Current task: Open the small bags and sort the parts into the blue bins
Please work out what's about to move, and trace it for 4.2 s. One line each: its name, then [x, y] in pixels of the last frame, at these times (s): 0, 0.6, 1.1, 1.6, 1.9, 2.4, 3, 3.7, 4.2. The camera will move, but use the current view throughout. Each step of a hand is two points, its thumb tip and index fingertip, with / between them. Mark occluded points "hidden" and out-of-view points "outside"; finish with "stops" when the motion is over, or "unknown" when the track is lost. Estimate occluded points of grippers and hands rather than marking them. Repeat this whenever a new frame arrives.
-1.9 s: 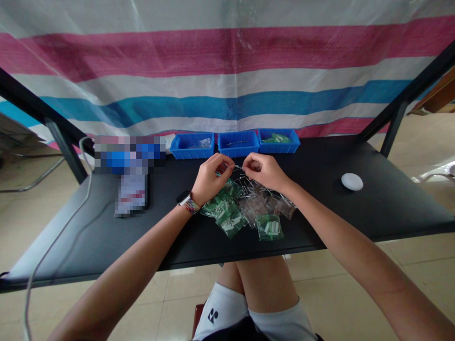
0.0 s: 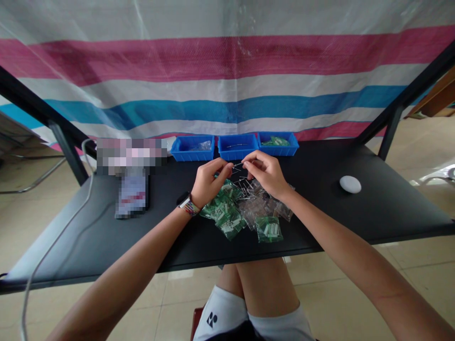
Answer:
thin silver metal pin: [237, 165] [236, 163] [237, 164] [237, 165] [244, 155] hidden hidden hidden hidden
left hand: [234, 164]/[229, 177] [231, 165]/[231, 168] [232, 164]/[230, 177] [230, 162]/[230, 176] [235, 169]/[238, 172] [233, 177]/[239, 178] [233, 177]/[238, 180] [229, 172]/[230, 174] [229, 164]/[230, 169]
right hand: [243, 162]/[244, 166] [242, 161]/[243, 171] [241, 164]/[242, 162] [248, 162]/[245, 166] [254, 154]/[250, 157] [251, 150]/[248, 145] [242, 174]/[235, 177] [241, 175]/[232, 172] [240, 165]/[240, 168]

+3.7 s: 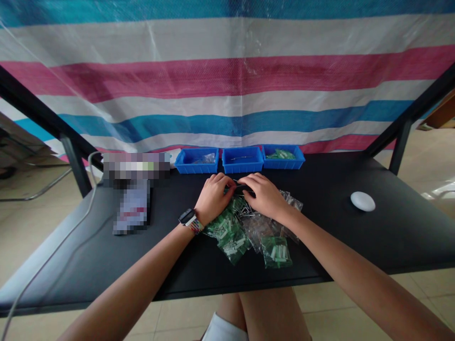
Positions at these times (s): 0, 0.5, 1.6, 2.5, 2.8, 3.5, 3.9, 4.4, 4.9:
thin silver metal pin: [239, 185] [241, 180] [238, 178] [247, 168] [241, 160] hidden hidden hidden hidden
left hand: [234, 187]/[234, 189] [234, 180]/[234, 184] [230, 174]/[230, 181] [233, 181]/[233, 180] [238, 189]/[241, 183] [235, 191]/[241, 190] [234, 190]/[242, 191] [238, 190]/[241, 187] [236, 180]/[236, 186]
right hand: [246, 190]/[236, 187] [245, 180]/[246, 183] [244, 182]/[246, 182] [262, 165]/[256, 170] [261, 161]/[256, 163] [247, 187]/[243, 190] [249, 189]/[242, 192] [250, 185]/[244, 188] [244, 181]/[245, 178]

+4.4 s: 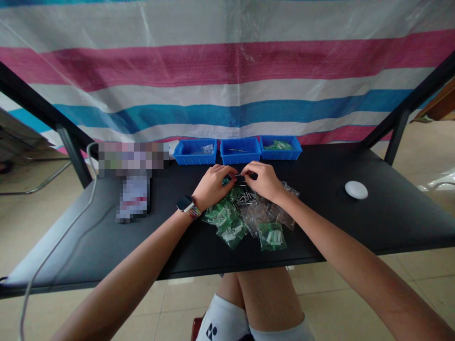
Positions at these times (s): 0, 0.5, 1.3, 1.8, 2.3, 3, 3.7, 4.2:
left hand: [235, 179]/[238, 176] [233, 170]/[233, 176] [235, 172]/[233, 173] [230, 166]/[229, 175] [233, 172]/[232, 175] [236, 170]/[235, 177] [235, 168]/[233, 169] [235, 163]/[234, 168]
right hand: [247, 174]/[241, 178] [241, 171]/[242, 168] [244, 164]/[244, 165] [239, 170]/[242, 170] [242, 165]/[245, 172] [244, 168]/[243, 167] [245, 168]/[241, 170] [248, 164]/[245, 165]

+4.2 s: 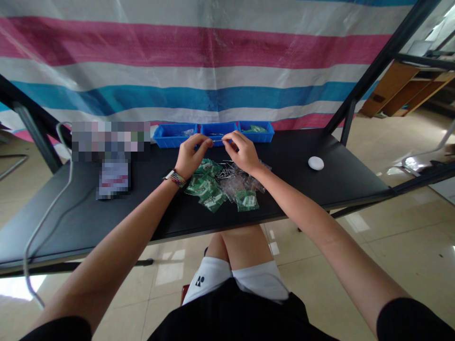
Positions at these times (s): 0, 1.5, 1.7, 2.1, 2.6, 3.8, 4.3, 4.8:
thin silver metal pin: [218, 140] [221, 134] [221, 128] hidden hidden hidden hidden hidden
thin silver metal pin: hidden hidden hidden hidden [228, 162] [221, 146] stops
left hand: [212, 140]/[212, 146] [209, 147]/[211, 146] [208, 152]/[213, 150] [218, 161]/[220, 163] [219, 163]/[220, 166] [216, 146]/[214, 151] [216, 147]/[214, 146] [216, 147]/[214, 153]
right hand: [224, 142]/[221, 143] [229, 132]/[227, 137] [228, 128]/[226, 131] [223, 125]/[222, 128] [235, 163]/[234, 163] [226, 148]/[226, 145] [222, 144]/[227, 149] [223, 141]/[227, 150]

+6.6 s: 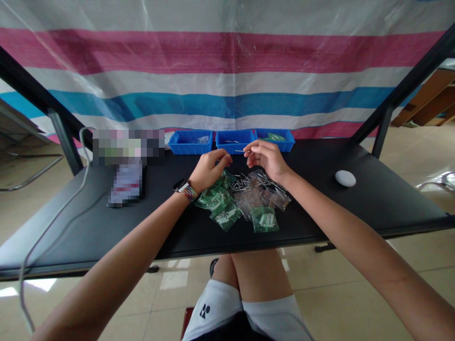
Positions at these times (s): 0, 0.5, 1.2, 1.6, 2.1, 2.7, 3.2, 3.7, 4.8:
thin silver metal pin: [240, 152] [240, 132] hidden hidden hidden hidden hidden hidden hidden
thin silver metal pin: hidden hidden hidden [235, 164] [234, 159] [233, 154] [236, 155] [233, 154] hidden
left hand: [232, 156]/[231, 164] [231, 160]/[231, 168] [229, 163]/[229, 171] [230, 167]/[232, 165] [229, 159]/[229, 161] [228, 152]/[227, 162] [234, 161]/[228, 162] [227, 153]/[226, 155] [229, 163]/[232, 164]
right hand: [250, 149]/[246, 151] [242, 133]/[239, 132] [243, 175]/[241, 176] [241, 163]/[241, 165] [238, 156]/[240, 156] [236, 154]/[240, 155] [240, 146]/[244, 155] [244, 147]/[242, 152] [238, 177]/[236, 178]

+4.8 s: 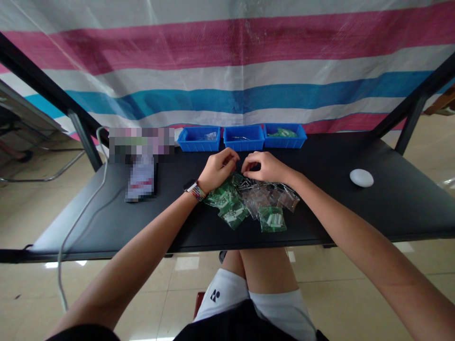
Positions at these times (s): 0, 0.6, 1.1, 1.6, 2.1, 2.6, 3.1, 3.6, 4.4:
thin silver metal pin: hidden hidden hidden hidden [242, 166] [240, 161] [241, 157] [239, 155] [241, 153]
right hand: [246, 175]/[244, 176] [250, 173]/[245, 174] [249, 174]/[242, 171] [247, 171]/[245, 173] [250, 168]/[248, 170] [246, 163]/[246, 167] [243, 159]/[245, 159] [242, 155]/[245, 157] [245, 147]/[246, 157]

